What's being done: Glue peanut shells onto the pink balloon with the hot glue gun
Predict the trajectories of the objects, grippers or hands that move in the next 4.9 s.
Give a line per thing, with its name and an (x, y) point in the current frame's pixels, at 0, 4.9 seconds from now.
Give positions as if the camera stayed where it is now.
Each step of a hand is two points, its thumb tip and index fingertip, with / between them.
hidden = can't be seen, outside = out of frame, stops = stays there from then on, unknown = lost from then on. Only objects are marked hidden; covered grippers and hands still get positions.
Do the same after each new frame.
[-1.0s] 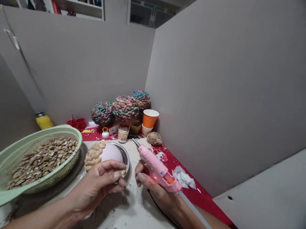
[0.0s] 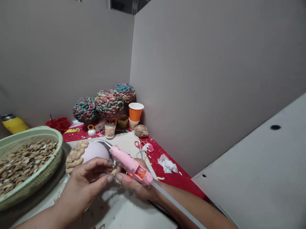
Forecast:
peanut shell: (114, 172) (91, 157)
left hand: (112, 177)/(112, 169) (87, 160)/(81, 151)

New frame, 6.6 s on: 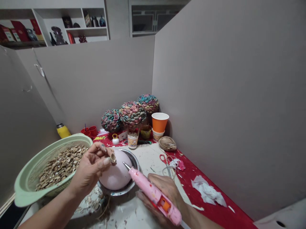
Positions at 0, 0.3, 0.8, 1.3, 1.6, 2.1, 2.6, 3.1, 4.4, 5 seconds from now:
pink hot glue gun: (153, 194) (152, 164) (150, 171) (146, 177) stops
peanut shell: (113, 158) (85, 151) (73, 157) (86, 175) (99, 176) hidden hidden hidden hidden hidden
left hand: (110, 160)/(105, 152) (82, 152)/(76, 144) (70, 161)/(62, 152) (87, 174)/(83, 171) (96, 180)/(97, 178) (103, 176)/(108, 174) (105, 178)/(111, 175) (106, 180)/(112, 175) (106, 164)/(110, 153) (104, 164)/(110, 154)
right hand: (142, 189)/(152, 202) (147, 167)/(155, 169) (154, 171)/(153, 163) (116, 184)/(110, 148) (115, 177)/(110, 149) (116, 176)/(111, 148) (116, 176)/(111, 148) (116, 178)/(111, 149) (115, 173)/(111, 174) (114, 174)/(111, 174)

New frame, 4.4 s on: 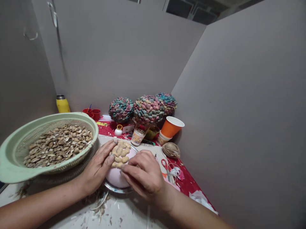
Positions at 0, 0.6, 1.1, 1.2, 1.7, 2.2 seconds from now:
pink hot glue gun: (173, 186) (173, 186) (173, 186) (173, 186) (150, 183) hidden
pink balloon partly covered with shells: (120, 165) (119, 165) (121, 167) (120, 169) (104, 176) (118, 168)
left hand: (112, 155)/(117, 143) (112, 155)/(117, 144) (109, 155)/(108, 138) (110, 159)/(107, 138) (118, 176)/(106, 141) (114, 168)/(103, 139)
right hand: (128, 171)/(123, 171) (125, 171)/(121, 170) (162, 176)/(159, 167) (162, 179)/(160, 169) (160, 181)/(159, 169) (181, 168)/(175, 168)

